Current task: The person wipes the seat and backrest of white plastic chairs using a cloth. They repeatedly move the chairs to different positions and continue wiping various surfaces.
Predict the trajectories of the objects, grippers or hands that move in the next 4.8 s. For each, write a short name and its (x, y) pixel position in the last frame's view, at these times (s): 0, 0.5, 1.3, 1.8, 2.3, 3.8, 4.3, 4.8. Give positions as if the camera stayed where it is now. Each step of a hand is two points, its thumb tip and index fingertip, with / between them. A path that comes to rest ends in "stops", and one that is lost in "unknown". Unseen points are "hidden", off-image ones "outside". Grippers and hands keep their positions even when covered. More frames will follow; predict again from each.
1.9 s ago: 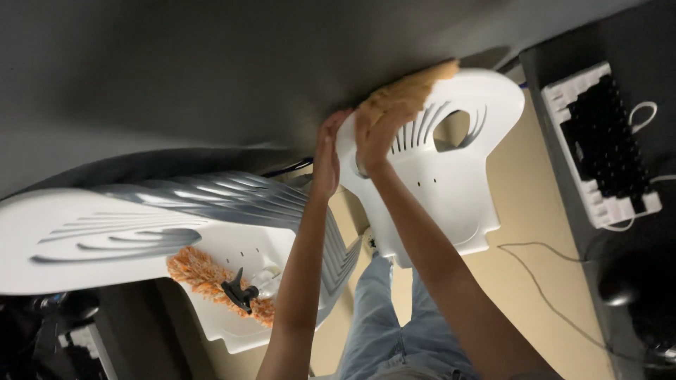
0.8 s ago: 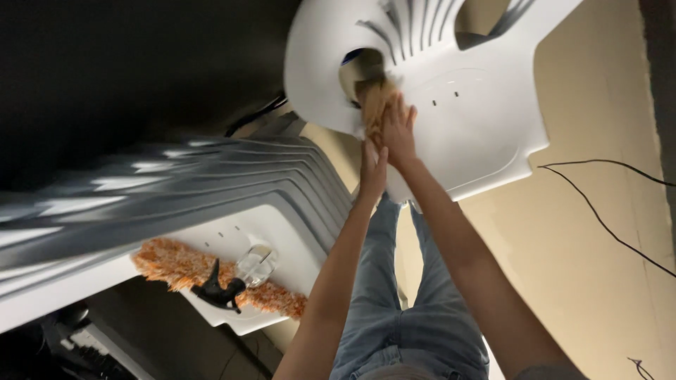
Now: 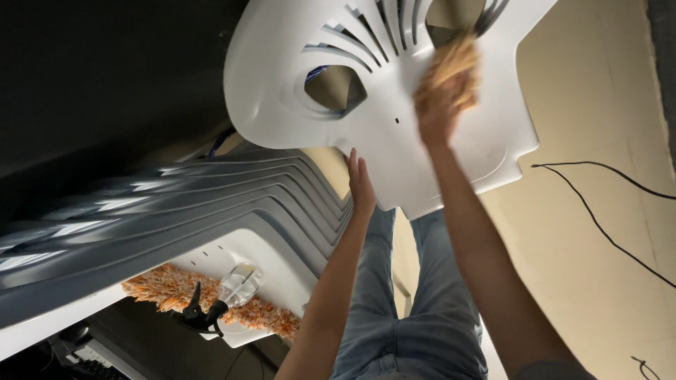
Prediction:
tan cleaning cloth: (452, 70) (403, 149) (458, 152) (462, 72) (385, 65) (477, 7) (470, 43) (422, 108)
left hand: (362, 159)/(352, 148) (389, 175)/(374, 162) (430, 190)/(414, 166) (421, 136)/(400, 115) (373, 85)/(365, 76) (548, 60)/outside (456, 100)/(441, 74) (399, 144)/(383, 126)
right hand: (417, 101)/(439, 77) (412, 174)/(408, 162) (462, 178)/(457, 155) (448, 91)/(437, 76) (399, 65)/(369, 71) (504, 45)/(511, 17) (483, 70)/(476, 48) (394, 133)/(382, 119)

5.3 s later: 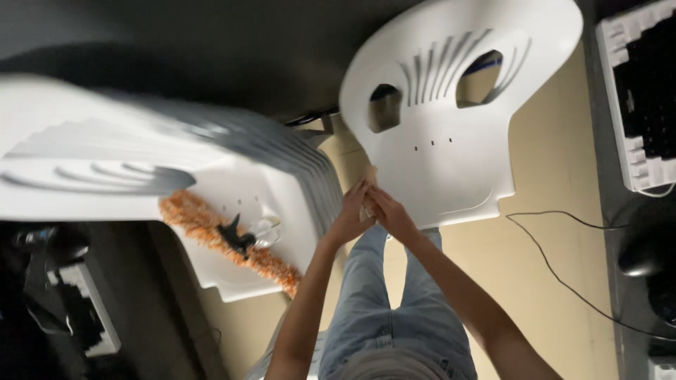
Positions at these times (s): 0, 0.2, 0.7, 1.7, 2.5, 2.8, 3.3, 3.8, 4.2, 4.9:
tan cleaning cloth: (369, 192) (335, 195) (262, 195) (273, 217) stops
white plastic chair: (435, 116) (435, 116) (435, 116) (422, 125) (421, 134) (422, 132) (417, 134) (419, 132) (423, 134) (461, 220)
left hand: (373, 217)/(367, 182) (331, 227)/(317, 193) (267, 239)/(238, 216) (391, 187)/(367, 172) (390, 183)/(380, 182) (385, 182)/(374, 184) (386, 182)/(373, 184) (386, 185)/(375, 182) (382, 201)/(369, 199) (373, 300)/(356, 283)
right hand: (375, 205)/(368, 187) (342, 211)/(339, 192) (264, 220)/(262, 205) (476, 166)/(495, 155) (470, 168)/(493, 156) (471, 168)/(495, 153) (468, 169)/(489, 156) (470, 171)/(495, 154) (483, 181)/(510, 168) (519, 296)/(537, 271)

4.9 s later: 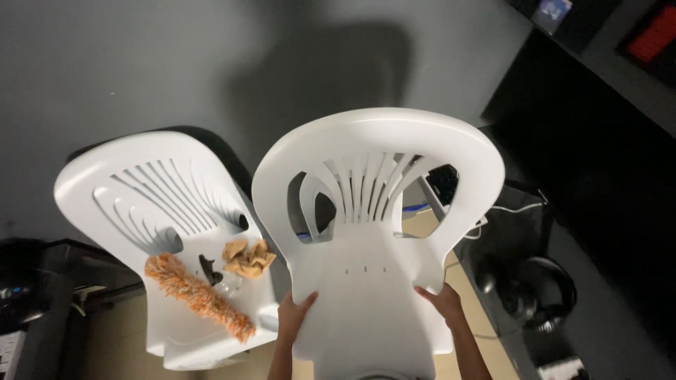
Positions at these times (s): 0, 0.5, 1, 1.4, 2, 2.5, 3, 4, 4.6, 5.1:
white plastic chair: (368, 234) (354, 304) outside outside outside outside outside outside outside outside
left hand: (316, 293)/(305, 294) (304, 376)/(291, 369) outside outside outside outside outside outside outside outside
right hand: (415, 289)/(429, 284) (413, 353)/(435, 331) outside outside outside outside outside outside outside outside

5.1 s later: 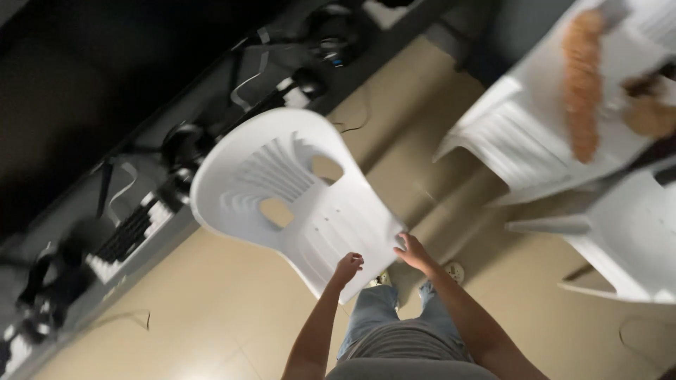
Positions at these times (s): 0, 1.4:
left hand: (363, 257)/(363, 255) (635, 135)/(654, 123)
right hand: (394, 248)/(401, 232) (645, 160)/(653, 154)

